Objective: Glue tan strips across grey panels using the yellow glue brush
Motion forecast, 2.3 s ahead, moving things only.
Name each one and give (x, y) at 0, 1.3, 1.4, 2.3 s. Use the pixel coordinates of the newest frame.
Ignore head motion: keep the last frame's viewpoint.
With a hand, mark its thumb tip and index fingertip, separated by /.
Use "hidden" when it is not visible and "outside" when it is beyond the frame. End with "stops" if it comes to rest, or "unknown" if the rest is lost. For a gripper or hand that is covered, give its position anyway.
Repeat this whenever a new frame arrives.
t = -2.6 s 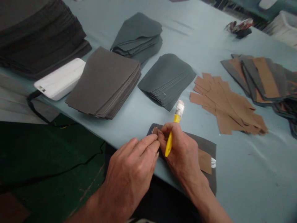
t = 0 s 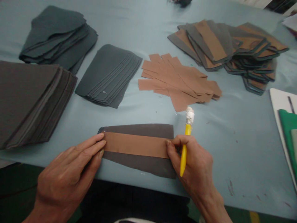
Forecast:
yellow glue brush: (187, 141) (187, 139) (187, 139) (171, 131)
right hand: (175, 143)/(173, 147) (171, 139)/(173, 145) (171, 139)/(174, 145) (155, 137)/(155, 142)

